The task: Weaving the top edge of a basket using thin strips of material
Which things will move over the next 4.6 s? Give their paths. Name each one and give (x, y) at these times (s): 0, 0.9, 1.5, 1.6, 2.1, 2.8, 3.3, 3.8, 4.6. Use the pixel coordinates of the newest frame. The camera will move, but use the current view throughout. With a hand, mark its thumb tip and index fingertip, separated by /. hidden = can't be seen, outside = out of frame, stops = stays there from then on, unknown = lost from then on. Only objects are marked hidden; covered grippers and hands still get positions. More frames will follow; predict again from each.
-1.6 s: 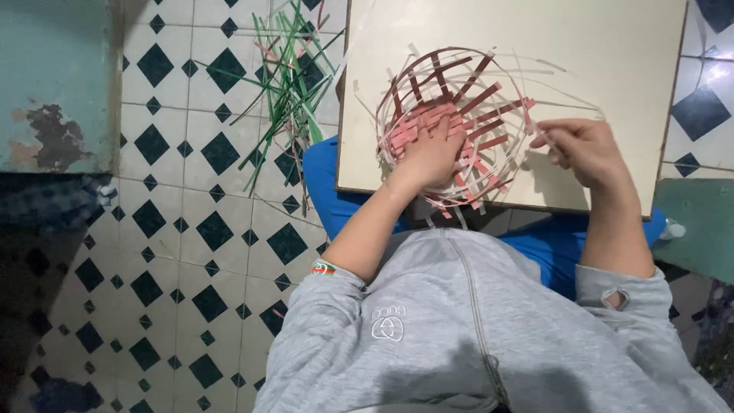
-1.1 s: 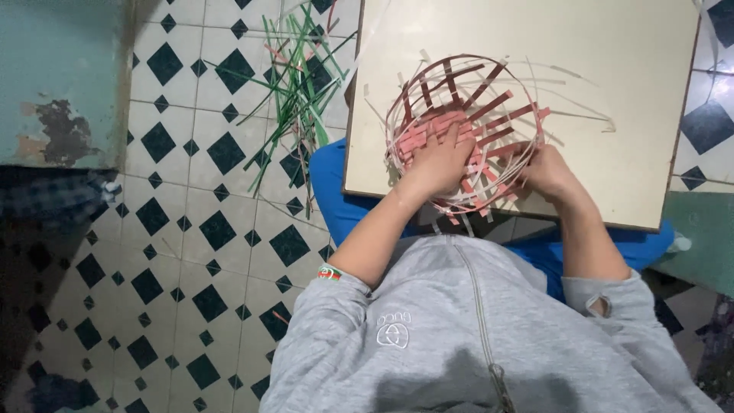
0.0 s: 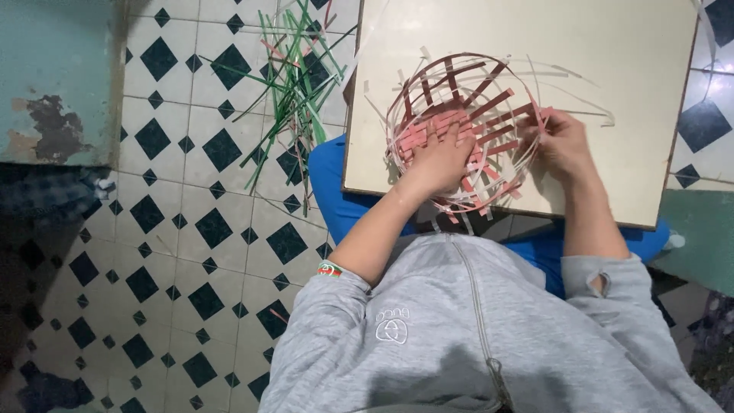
left hand: (465, 171)/(471, 141) (498, 155)/(501, 108) (517, 147)/(520, 105) (516, 148)/(521, 104) (496, 133)/(526, 119) (507, 121)/(516, 127) (506, 118)/(513, 130) (507, 118)/(508, 129) (514, 133)/(511, 132)
right hand: (522, 132)/(527, 119) (505, 125)/(507, 120) (527, 130)/(540, 108) (532, 122)/(540, 103) (545, 118)/(539, 109) (547, 128)/(542, 124) (536, 134)/(534, 127) (555, 122)/(547, 110) (546, 133)/(521, 117)

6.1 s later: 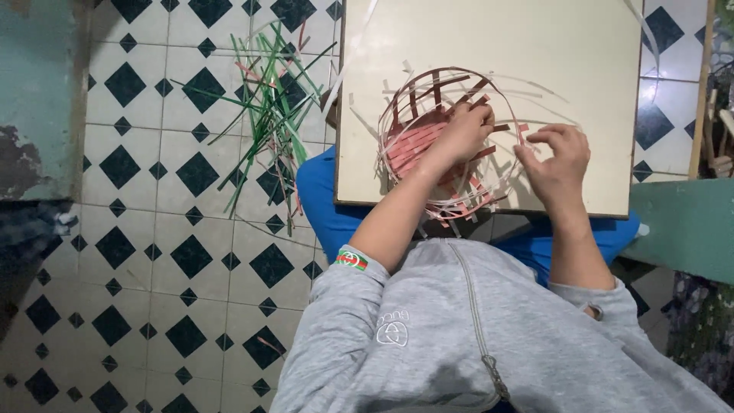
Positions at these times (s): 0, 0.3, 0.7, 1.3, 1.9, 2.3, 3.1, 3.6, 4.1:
right hand: (513, 141)/(529, 140) (528, 136)/(524, 127) (522, 138)/(521, 124) (520, 136)/(515, 126) (514, 139)/(516, 128) (499, 143)/(501, 135) (502, 112)/(502, 95) (491, 121)/(496, 100) (494, 113)/(496, 96)

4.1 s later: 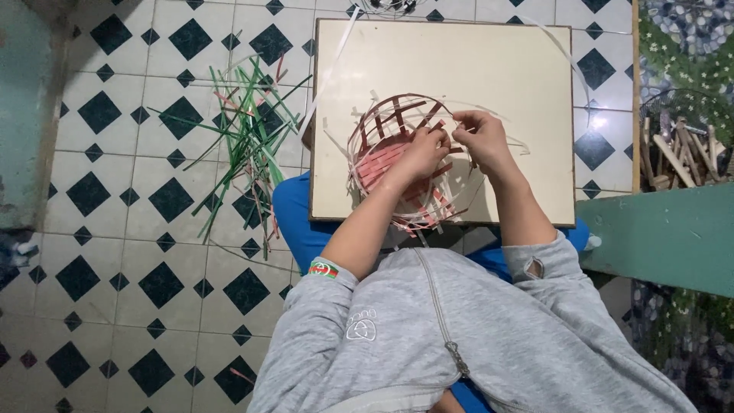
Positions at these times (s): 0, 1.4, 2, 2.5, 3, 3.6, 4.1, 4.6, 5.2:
right hand: (454, 134)/(456, 119) (452, 128)/(448, 113) (450, 127)/(449, 120) (461, 143)/(464, 132) (492, 148)/(494, 144) (459, 163)/(469, 144) (466, 166)/(470, 146) (463, 152)/(461, 144) (461, 146)/(457, 146)

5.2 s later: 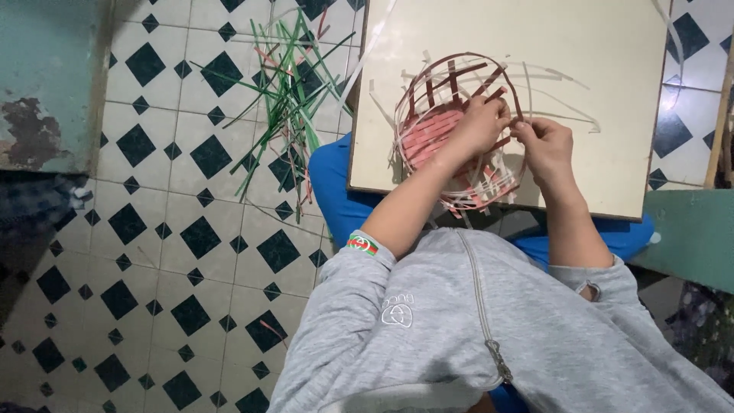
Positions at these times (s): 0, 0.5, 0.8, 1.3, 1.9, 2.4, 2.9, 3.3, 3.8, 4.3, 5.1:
left hand: (506, 124)/(504, 124) (506, 128)/(508, 114) (501, 141)/(503, 109) (492, 137)/(498, 114) (508, 115)/(507, 107) (504, 114)/(503, 110) (503, 113)/(501, 111) (505, 114)/(501, 115) (507, 116)/(503, 117) (506, 116)/(505, 119) (510, 123)/(507, 124)
right hand: (518, 124)/(513, 124) (525, 111)/(518, 127) (519, 102)/(521, 137) (533, 104)/(520, 104) (533, 99)/(521, 98) (528, 109)/(518, 104) (509, 115)/(514, 103) (510, 121)/(517, 102) (512, 126)/(532, 92) (516, 119)/(519, 117) (509, 117)/(514, 118)

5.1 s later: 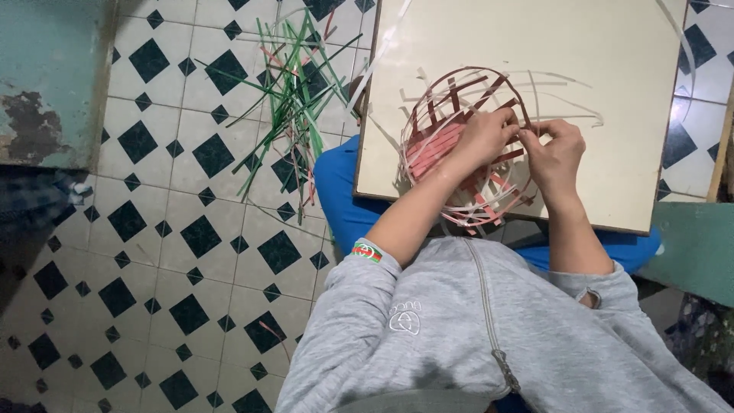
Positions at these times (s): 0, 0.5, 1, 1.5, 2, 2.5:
right hand: (520, 128)/(525, 130) (528, 129)/(531, 133) (522, 128)/(527, 131) (525, 124)/(531, 131) (534, 127)/(535, 133) (529, 140)/(540, 123)

